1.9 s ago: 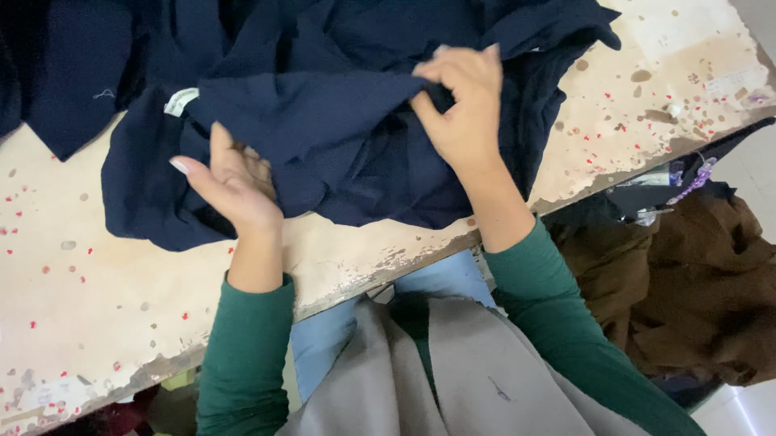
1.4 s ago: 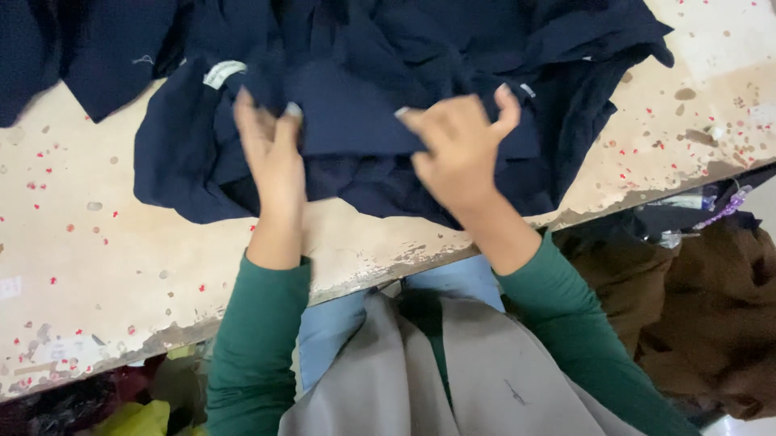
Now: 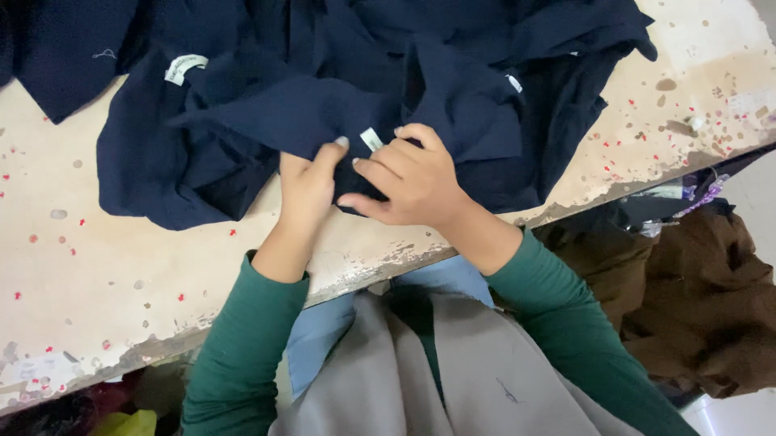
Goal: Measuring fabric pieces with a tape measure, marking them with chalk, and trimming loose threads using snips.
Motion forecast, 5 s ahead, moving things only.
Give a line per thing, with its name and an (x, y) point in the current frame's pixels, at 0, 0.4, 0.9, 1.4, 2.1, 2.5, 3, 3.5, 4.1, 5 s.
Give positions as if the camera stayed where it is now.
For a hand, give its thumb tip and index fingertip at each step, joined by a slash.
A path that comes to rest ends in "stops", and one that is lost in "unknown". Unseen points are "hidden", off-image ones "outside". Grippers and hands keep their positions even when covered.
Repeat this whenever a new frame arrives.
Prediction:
navy blue garment with white label: (418, 109) (422, 109) (435, 117) stops
left hand: (339, 136)/(334, 122) (362, 143)/(337, 112) (384, 162)/(365, 157) (365, 159)/(359, 145) (361, 169)/(350, 163) (360, 172)/(338, 179) stops
right hand: (348, 184)/(361, 169) (379, 148)/(384, 150) (393, 133)/(398, 144) (396, 132)/(401, 150) (403, 130)/(412, 157) stops

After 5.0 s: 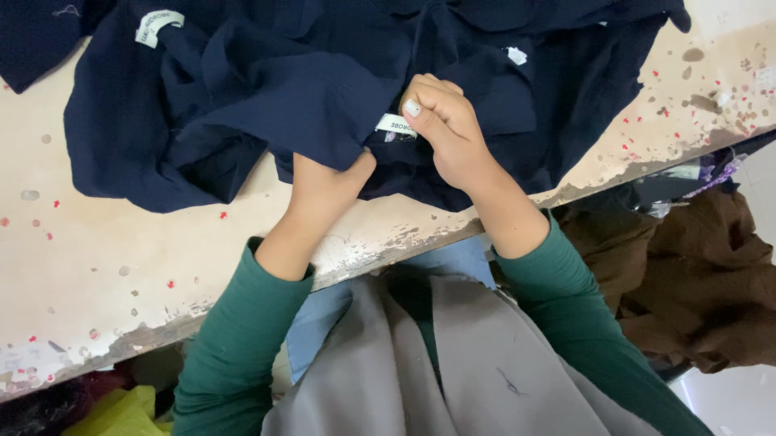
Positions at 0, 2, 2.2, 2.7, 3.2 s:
navy blue garment with white label: (443, 82) (464, 56) (470, 55) (537, 32) (596, 57)
left hand: (360, 146)/(339, 160) (367, 155)/(355, 111) (370, 136)/(357, 72) (340, 126)/(328, 59) (389, 153)/(397, 98)
right hand: (406, 100)/(419, 130) outside outside (524, 13)/outside outside

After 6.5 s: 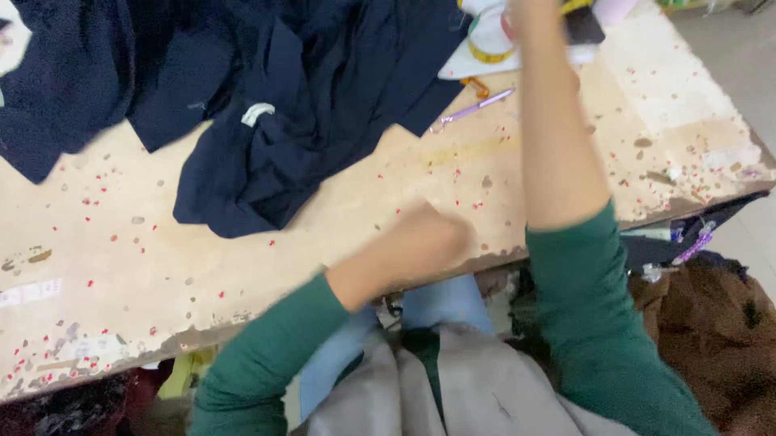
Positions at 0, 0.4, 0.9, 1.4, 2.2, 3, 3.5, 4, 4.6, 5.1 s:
navy blue garment with white label: (315, 103) (315, 103) (330, 107) (318, 96) (305, 126) (277, 233) (334, 238) (285, 272) (402, 294) (344, 279)
purple pen: (477, 107) (477, 107) (479, 119) (537, 36) (541, 50) (541, 50) hidden hidden hidden hidden
left hand: (456, 250)/(462, 250) (231, 92)/(223, 78) (248, 157)/(236, 144) (230, 138)/(223, 138) (147, 171)/(147, 197) (13, 168)/outside (284, 164)/(255, 146) (80, 207)/(52, 172) (191, 320)/(201, 279) (293, 260)/(268, 213)

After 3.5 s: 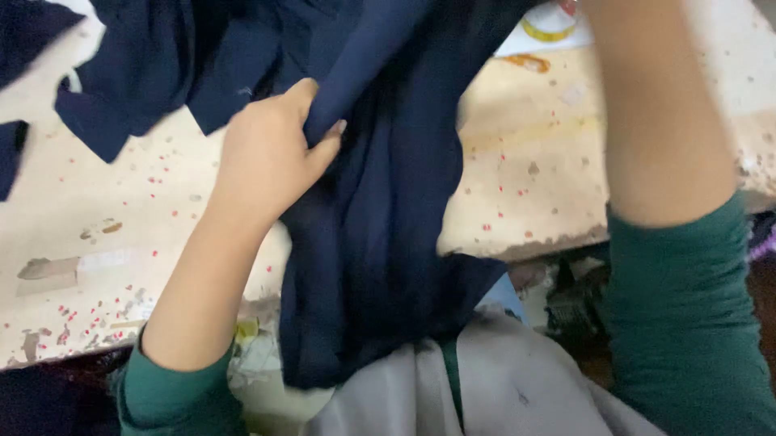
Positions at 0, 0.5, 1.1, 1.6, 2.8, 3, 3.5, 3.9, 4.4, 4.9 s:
navy blue garment with white label: (382, 194) (326, 231) (443, 255) (384, 250) (383, 220) (382, 223) (393, 214) stops
left hand: (338, 122)/(312, 103) (158, 166)/(135, 134) (255, 262)/(262, 228) (337, 225)/(315, 180) (225, 188)/(236, 182) (214, 212)/(231, 194) (240, 177)/(228, 181) (237, 183)/(217, 180) (225, 183)/(221, 185) (244, 178)/(236, 170)
right hand: (330, 146)/(310, 83) (392, 133)/(394, 121) (679, 242)/(677, 191) (427, 200)/(421, 157) (510, 126)/(483, 136) (549, 120)/(524, 114) (504, 107)/(523, 102) (503, 105)/(521, 101) (517, 102)/(554, 97) (522, 97)/(537, 82)

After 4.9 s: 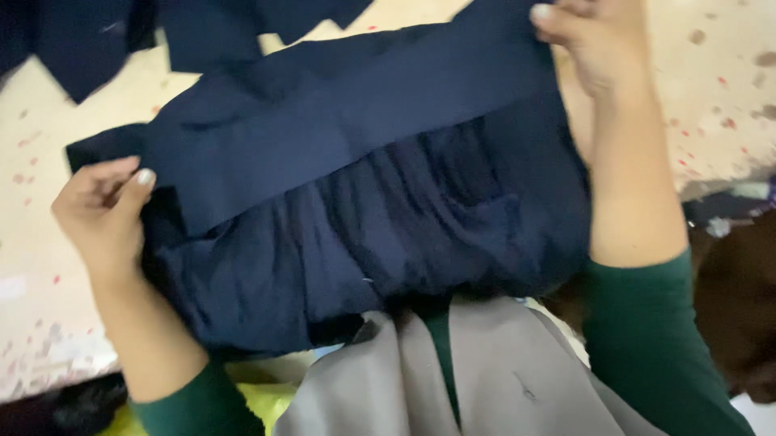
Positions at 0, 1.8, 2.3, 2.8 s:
navy blue garment with white label: (358, 194) (341, 214) (306, 227) (249, 248)
left hand: (144, 171)/(128, 160) (161, 94)/(178, 80) unknown
right hand: (537, 18)/outside (262, 10)/(290, 29) (240, 225)/(212, 215) (445, 146)/outside

